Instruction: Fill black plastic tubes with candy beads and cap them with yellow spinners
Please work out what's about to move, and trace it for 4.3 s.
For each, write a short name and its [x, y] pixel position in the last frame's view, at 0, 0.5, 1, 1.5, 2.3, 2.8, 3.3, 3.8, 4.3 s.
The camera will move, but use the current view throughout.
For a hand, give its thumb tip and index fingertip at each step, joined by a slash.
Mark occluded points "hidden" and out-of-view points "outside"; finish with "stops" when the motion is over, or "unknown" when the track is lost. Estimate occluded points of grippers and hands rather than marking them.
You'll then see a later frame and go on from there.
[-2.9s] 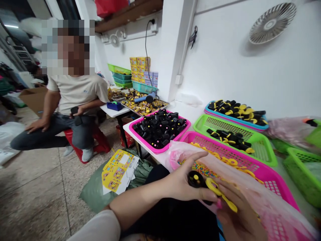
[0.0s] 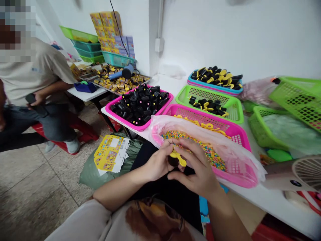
black plastic tube with yellow tip: [173, 161] [174, 159] [182, 161] [182, 144] hidden hidden hidden hidden hidden
yellow spinner cap: [178, 157] [174, 150] [184, 168] [178, 148] hidden hidden hidden hidden hidden
black plastic tube with pink tip: hidden hidden hidden hidden hidden hidden [148, 130] [148, 141] [166, 153]
black plastic tube with yellow tip: hidden hidden hidden hidden hidden [140, 88] [160, 113] [193, 156] [178, 160]
black plastic tube with yellow tip: hidden hidden hidden hidden hidden hidden [150, 136] [154, 150] [171, 163]
left hand: [174, 144]/[180, 147] [177, 142]/[178, 153] [180, 178]/[189, 156] [176, 159]/[176, 147] [144, 105]/[145, 96] [140, 89]/[140, 89] [157, 106]/[161, 126] [152, 120]/[156, 138] [176, 162]/[178, 139]
right hand: [170, 168]/[173, 148] [178, 161]/[174, 147] [189, 175]/[186, 147] [176, 148]/[174, 141] [211, 149]/[215, 126] [210, 182]/[204, 173] [184, 158]/[181, 142] [183, 159]/[198, 140] [160, 165]/[170, 151]

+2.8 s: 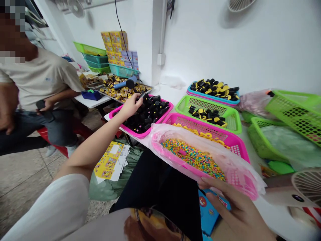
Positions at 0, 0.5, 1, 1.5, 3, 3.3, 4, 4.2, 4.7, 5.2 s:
black plastic tube with pink tip: hidden [148, 138] [148, 149] [164, 160] [181, 163] [183, 167] [177, 172] [180, 170] [185, 169] [188, 172]
black plastic tube with yellow tip: [142, 98] [159, 122] [190, 164] [175, 168] [181, 175] [179, 181] [173, 157] [174, 157] [180, 160] [181, 162]
black plastic tube with yellow tip: hidden [149, 143] [153, 157] [169, 170] [170, 174] [166, 178] [165, 167] [167, 167] [173, 168] [174, 170]
left hand: [142, 99]/[142, 98] [156, 116]/[161, 134] [152, 129]/[155, 146] [173, 170]/[176, 147] [177, 197]/[185, 158] [180, 204]/[187, 176] [174, 197]/[171, 160] [176, 193]/[173, 148] [177, 166]/[188, 150] [181, 175]/[190, 151]
right hand: [207, 192]/[201, 182] [181, 166]/[179, 150] [181, 168]/[195, 149] [158, 172]/[168, 159] [183, 178]/[184, 154] unknown

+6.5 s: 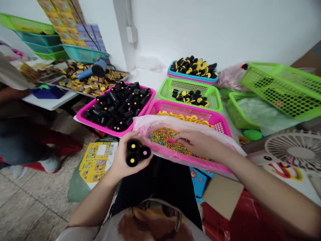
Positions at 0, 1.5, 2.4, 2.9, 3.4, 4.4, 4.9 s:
black plastic tube with pink tip: [145, 153] [150, 134] [156, 130] [159, 134] [150, 136] [160, 132] [150, 128]
black plastic tube with yellow tip: [133, 146] [141, 129] [148, 127] [149, 130] [140, 132] [151, 128] [139, 124]
black plastic tube with yellow tip: [132, 160] [142, 139] [150, 134] [152, 139] [142, 141] [152, 137] [140, 134]
left hand: [149, 155]/[141, 132] [154, 137]/[144, 117] [159, 135]/[152, 124] [163, 139]/[153, 122] [154, 137]/[143, 118] [162, 138]/[154, 119] [154, 133]/[142, 113]
right hand: [179, 140]/[171, 143] [158, 135]/[149, 130] [170, 126]/[153, 126] [146, 130]/[153, 133] [155, 141]/[146, 135] [161, 123]/[150, 124] unknown

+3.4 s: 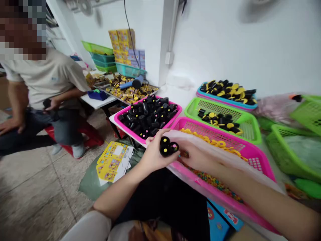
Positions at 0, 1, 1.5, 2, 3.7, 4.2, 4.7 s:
black plastic tube with pink tip: [174, 147] [184, 147] [176, 140] [177, 139] [192, 150] [188, 150] [180, 150]
black plastic tube with yellow tip: [165, 141] [175, 140] [166, 134] [167, 133] [181, 142] [178, 143] [171, 143]
black plastic tube with yellow tip: [165, 151] [176, 149] [166, 143] [167, 142] [182, 152] [178, 153] [170, 153]
left hand: [177, 150]/[171, 129] [186, 153]/[180, 133] [179, 146]/[172, 124] [180, 145]/[172, 123] [199, 161]/[190, 135] [194, 161]/[186, 136] [183, 155]/[178, 137]
right hand: [176, 154]/[169, 146] [189, 138]/[176, 136] unknown

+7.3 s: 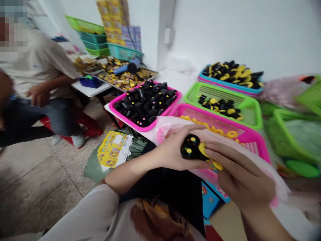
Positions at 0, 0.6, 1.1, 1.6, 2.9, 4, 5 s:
black plastic tube with yellow tip: [193, 141] [193, 139] [192, 144] [190, 143] [185, 144] [193, 158] [200, 164]
black plastic tube with yellow tip: [189, 151] [188, 151] [187, 157] [187, 156] [173, 149] [180, 160] [187, 163]
yellow spinner cap: hidden hidden hidden hidden hidden [205, 160] [204, 168]
left hand: [213, 170]/[210, 129] [213, 167]/[207, 127] [213, 174]/[207, 126] [204, 161]/[206, 128] [191, 153]/[191, 140] [199, 167]/[205, 156] [203, 174]/[207, 133]
right hand: [217, 160]/[208, 152] [202, 161]/[205, 148] [203, 167]/[211, 155] [206, 156]/[204, 143] [218, 163]/[234, 168] [210, 170]/[207, 159] [199, 175]/[197, 158]

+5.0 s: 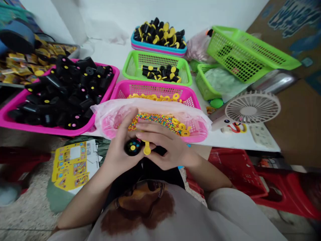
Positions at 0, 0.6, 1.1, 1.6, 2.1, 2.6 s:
black plastic tube with yellow tip: [133, 147] [130, 145] [116, 140] [121, 131] [137, 139] [135, 147]
yellow spinner cap: [146, 145] [144, 132] hidden hidden hidden hidden
yellow spinner cap: hidden hidden hidden hidden [143, 136] [138, 143]
left hand: [154, 147]/[140, 108] [149, 141]/[131, 105] [136, 133]/[127, 137] [134, 132]/[125, 126] [149, 149]/[143, 135] [131, 137]/[139, 120]
right hand: [146, 152]/[135, 139] [138, 133]/[137, 143] [168, 65]/[165, 72] [181, 125]/[182, 128] [156, 144]/[140, 142] [143, 152]/[133, 147]

